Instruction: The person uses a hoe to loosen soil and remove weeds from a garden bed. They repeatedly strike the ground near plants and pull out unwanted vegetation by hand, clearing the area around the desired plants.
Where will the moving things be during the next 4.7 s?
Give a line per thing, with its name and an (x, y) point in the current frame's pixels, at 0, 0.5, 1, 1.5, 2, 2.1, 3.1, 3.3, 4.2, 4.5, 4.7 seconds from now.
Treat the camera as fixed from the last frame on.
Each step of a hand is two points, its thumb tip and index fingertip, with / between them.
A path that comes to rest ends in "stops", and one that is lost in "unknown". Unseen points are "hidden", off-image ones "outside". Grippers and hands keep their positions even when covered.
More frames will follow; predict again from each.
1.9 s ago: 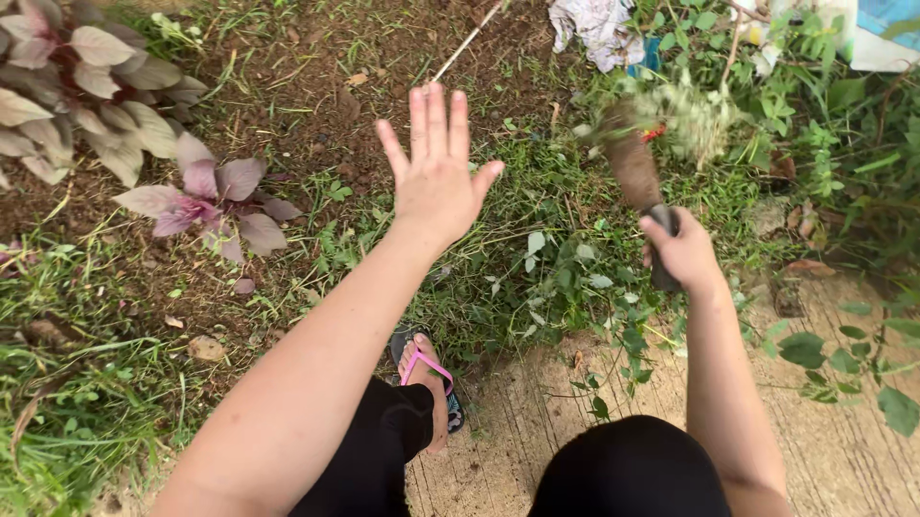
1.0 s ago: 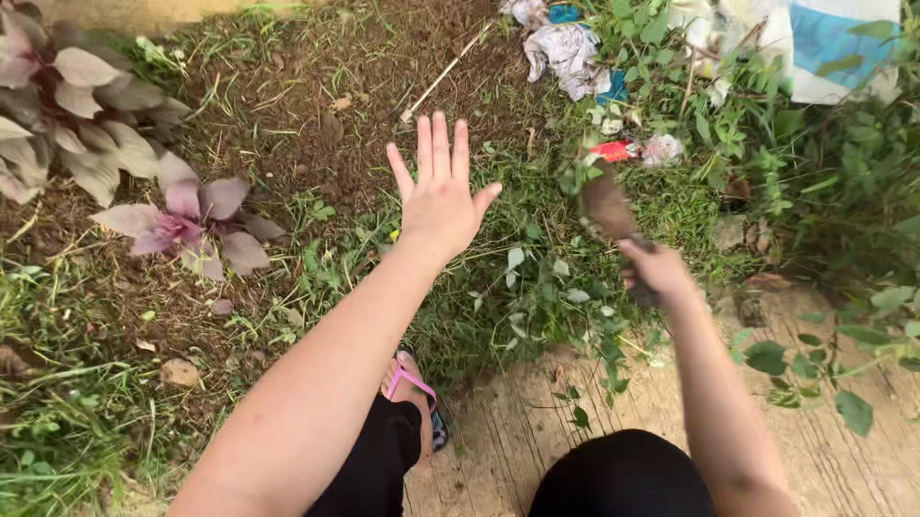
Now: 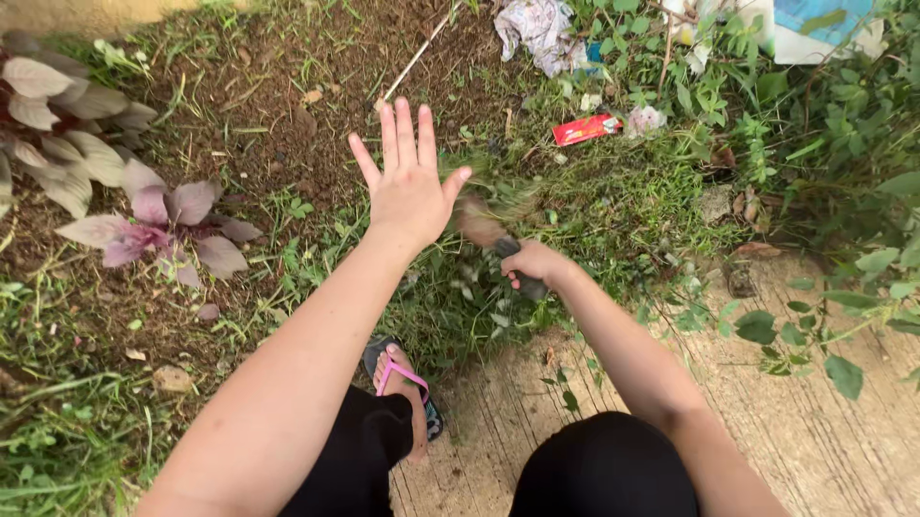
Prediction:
rusty machete with black handle: (496, 241) (632, 150) (624, 126) (597, 140) (588, 165) (634, 139) (627, 213) (632, 217) (669, 202) (653, 198) (655, 203)
bunch of leafy weeds: hidden hidden hidden hidden hidden hidden hidden hidden (494, 114) (502, 170) (505, 187)
left hand: (468, 167)/(422, 107) (451, 173)/(404, 118) (459, 177)/(412, 119) (464, 176)/(417, 120) (472, 173)/(428, 115) (485, 167)/(441, 110) (557, 114)/(558, 89) (602, 88)/(613, 81) (547, 115)/(544, 116) (553, 167)/(551, 168) (556, 178)/(555, 180)
right hand: (505, 269)/(504, 262) (595, 182)/(601, 178) (610, 175)/(613, 170) (605, 184)/(606, 182) (595, 197)/(600, 201) (628, 181)/(630, 182) (653, 249)/(651, 244) (653, 253)/(656, 248) (688, 240)/(688, 236) (670, 233)/(674, 229) (669, 241)/(674, 238)

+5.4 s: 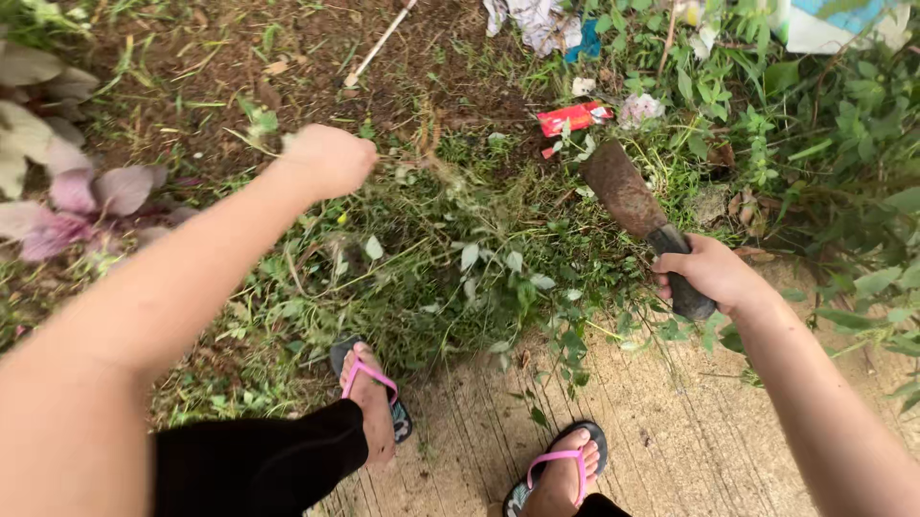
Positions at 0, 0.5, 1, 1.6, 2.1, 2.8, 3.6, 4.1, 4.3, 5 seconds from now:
rusty machete with black handle: (647, 223) (634, 221) (517, 157) outside (332, 168) (447, 261) (491, 219) (464, 219) (564, 151) (512, 181)
bunch of leafy weeds: (410, 187) (244, 183) outside outside outside outside hidden hidden hidden hidden
right hand: (656, 264)/(661, 260) (655, 272)/(658, 268) (551, 204)/(560, 199) (35, 372)/(48, 356) (351, 196)/(371, 190) (439, 289)/(447, 283) (497, 249)/(501, 240) (476, 253)/(479, 246) (542, 190)/(551, 182) (482, 210)/(495, 206)

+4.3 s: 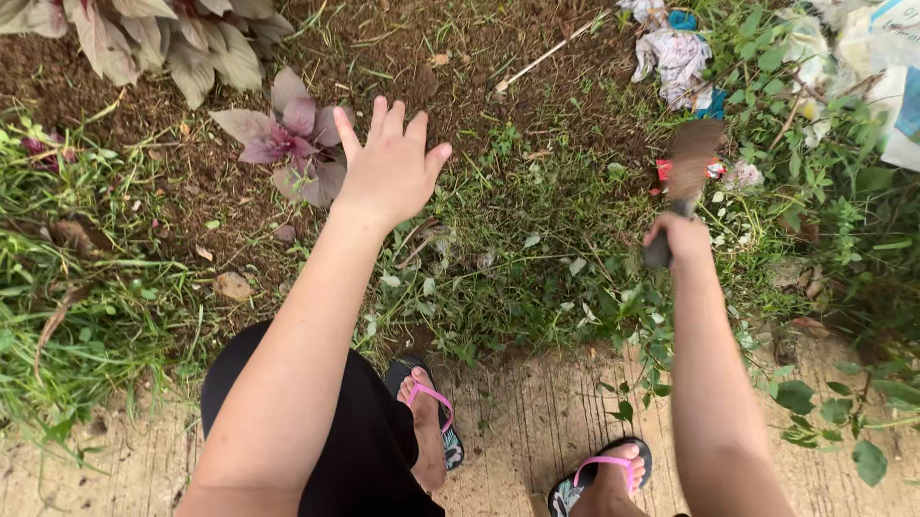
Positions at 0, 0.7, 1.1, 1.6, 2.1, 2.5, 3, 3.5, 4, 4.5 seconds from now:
rusty machete with black handle: (681, 192) (616, 210) (630, 222) (569, 242) (503, 286) (684, 251) (717, 279) (644, 268) (632, 304) (582, 285)
left hand: (443, 146)/(417, 111) (459, 147)/(434, 112) (470, 147)/(444, 109) (478, 145)/(454, 105) (491, 146)/(466, 109) (496, 149)/(473, 110) (525, 154)/(504, 116) (528, 154)/(507, 116) (564, 154)/(545, 117) (537, 170)/(519, 131)
right hand: (653, 221)/(659, 218) (583, 229)/(592, 230) (619, 258)/(619, 253) (572, 284)/(574, 275) (513, 320)/(515, 304) (647, 260)/(640, 262) (663, 295)/(666, 296) (624, 304)/(627, 298) (624, 325)/(626, 323) (572, 292)/(573, 286)

